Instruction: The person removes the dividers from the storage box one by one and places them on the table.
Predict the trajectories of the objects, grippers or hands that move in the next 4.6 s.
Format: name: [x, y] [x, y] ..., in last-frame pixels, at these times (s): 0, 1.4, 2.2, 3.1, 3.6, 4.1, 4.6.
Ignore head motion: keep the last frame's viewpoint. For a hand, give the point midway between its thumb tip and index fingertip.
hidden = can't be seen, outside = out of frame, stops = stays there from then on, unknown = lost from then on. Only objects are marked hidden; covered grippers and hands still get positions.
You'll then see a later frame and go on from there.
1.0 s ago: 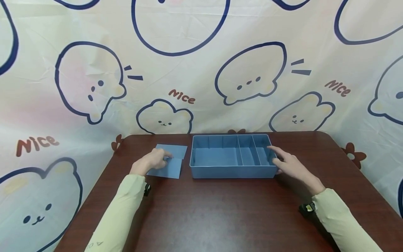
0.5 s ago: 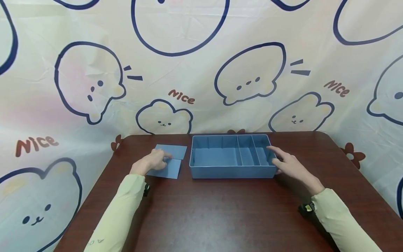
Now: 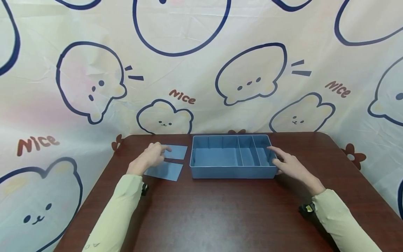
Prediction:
left hand: [163, 153] [179, 137] [194, 135] [211, 135] [218, 136] [227, 136] [230, 138]

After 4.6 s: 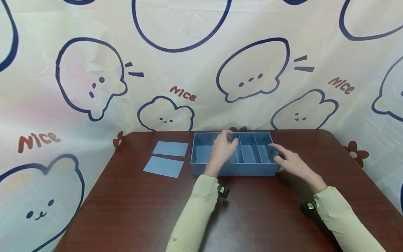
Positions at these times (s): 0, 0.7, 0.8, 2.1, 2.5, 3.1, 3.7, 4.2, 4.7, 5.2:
left hand: [231, 136] [236, 137] [236, 137] [238, 141] stops

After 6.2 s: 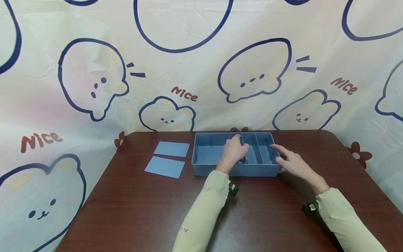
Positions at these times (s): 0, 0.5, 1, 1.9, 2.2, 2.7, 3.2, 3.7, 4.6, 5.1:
blue plastic divider: [242, 147] [243, 146] [242, 144] [242, 143] [242, 142] [247, 144] [250, 146] [253, 150] [249, 153] [243, 156]

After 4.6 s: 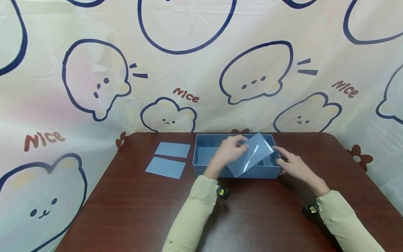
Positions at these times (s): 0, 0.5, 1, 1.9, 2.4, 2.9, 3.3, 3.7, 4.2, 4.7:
blue plastic divider: [250, 155] [244, 157] [236, 159] [220, 173] [209, 179] [193, 183] [181, 185] [171, 187] [160, 187] [156, 188]
left hand: [244, 143] [241, 146] [234, 148] [222, 164] [212, 170] [197, 174] [185, 177] [175, 178] [165, 179] [161, 180]

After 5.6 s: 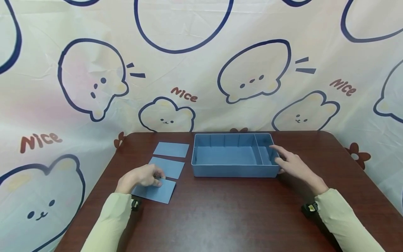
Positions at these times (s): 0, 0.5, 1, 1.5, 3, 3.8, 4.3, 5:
left hand: [158, 184] [158, 170] [163, 159] [173, 157] [203, 137] [217, 135] [227, 137] [239, 140]

